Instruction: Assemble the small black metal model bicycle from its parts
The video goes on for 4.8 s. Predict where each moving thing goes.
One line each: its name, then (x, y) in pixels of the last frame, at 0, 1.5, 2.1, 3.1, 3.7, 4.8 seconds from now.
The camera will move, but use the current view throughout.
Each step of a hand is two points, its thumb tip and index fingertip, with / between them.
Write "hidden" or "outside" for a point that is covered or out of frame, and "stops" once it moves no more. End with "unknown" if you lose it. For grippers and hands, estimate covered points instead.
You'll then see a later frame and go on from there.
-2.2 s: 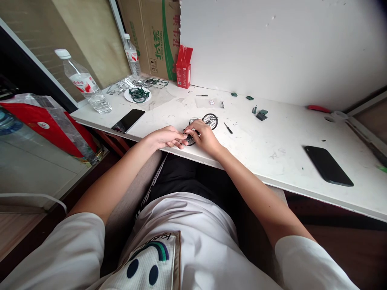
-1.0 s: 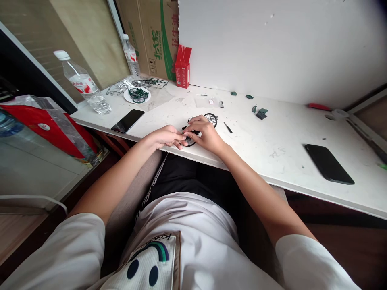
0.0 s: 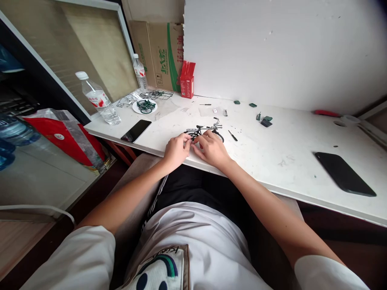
right hand: (192, 144)/(194, 144) (198, 143)/(199, 150) (201, 142)/(200, 145) (199, 142)/(200, 146) (198, 143)/(201, 148) (199, 141)/(203, 149)

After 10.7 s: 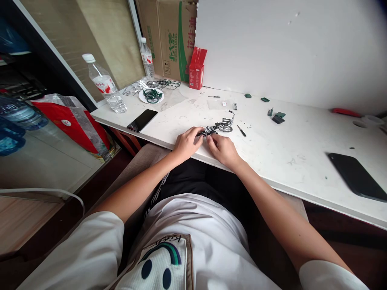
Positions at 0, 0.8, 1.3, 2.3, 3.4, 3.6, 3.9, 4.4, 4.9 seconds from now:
left hand: (202, 137)/(204, 131) (203, 139)/(206, 131) (203, 136)/(204, 129) (203, 135)/(204, 127) (206, 137)/(208, 130) (206, 137)/(207, 128) (208, 140)/(205, 127) (211, 140)/(208, 133) (208, 134)/(208, 132)
right hand: (207, 138)/(213, 146) (206, 142)/(213, 148) (204, 139)/(212, 148) (207, 135)/(217, 144) (206, 134)/(211, 146) (206, 134)/(205, 143) (206, 135)/(208, 141) (207, 134)/(210, 138) (210, 132)/(212, 137)

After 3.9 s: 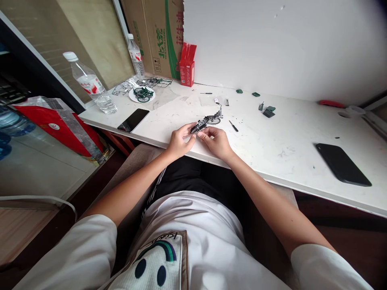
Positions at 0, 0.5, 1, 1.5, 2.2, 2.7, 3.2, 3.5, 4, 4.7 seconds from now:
small black metal model bicycle: (206, 122) (208, 121) (204, 119) (205, 119) (205, 115) (207, 113) (209, 111) (211, 111) (203, 109) (200, 108)
left hand: (200, 137)/(197, 124) (203, 136)/(200, 130) (199, 130)/(200, 129) (203, 132)/(200, 127) (206, 132)/(201, 131) (206, 133)/(201, 127) (206, 134)/(202, 127) (206, 134)/(202, 127) (203, 129)/(198, 123) (202, 128)/(196, 124)
right hand: (197, 132)/(200, 138) (199, 131)/(202, 134) (201, 128)/(204, 133) (202, 132)/(204, 134) (204, 129)/(204, 132) (204, 130)/(205, 132) (203, 131)/(207, 120) (202, 132)/(207, 120) (216, 118)/(207, 127) (203, 126)/(200, 129)

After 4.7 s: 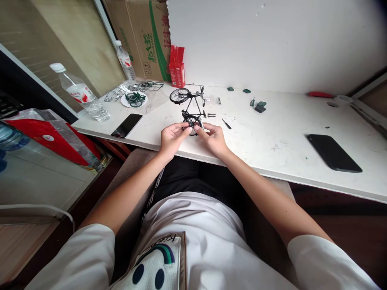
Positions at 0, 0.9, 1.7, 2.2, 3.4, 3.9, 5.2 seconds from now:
small black metal model bicycle: (190, 110) (190, 111) (188, 112) (181, 115) (184, 119) (184, 120) (181, 116)
left hand: (194, 129)/(188, 125) (192, 130)/(184, 126) (190, 132)/(186, 121) (185, 131)/(185, 123) (187, 137)/(191, 128) (187, 137)/(191, 125) (189, 134)/(185, 119)
right hand: (194, 127)/(192, 130) (192, 127)/(191, 130) (190, 131)/(194, 119) (188, 140)/(192, 125) (190, 133)/(190, 133) (189, 133)/(190, 135) (186, 137)/(189, 130)

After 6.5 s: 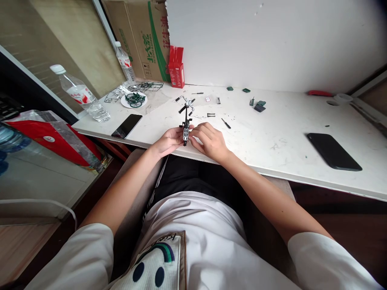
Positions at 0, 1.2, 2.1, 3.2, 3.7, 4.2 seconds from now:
left hand: (186, 141)/(190, 129) (186, 129)/(185, 134) (189, 128)/(189, 133) (187, 126)/(187, 134) (187, 135)/(187, 129) (189, 131)/(184, 129)

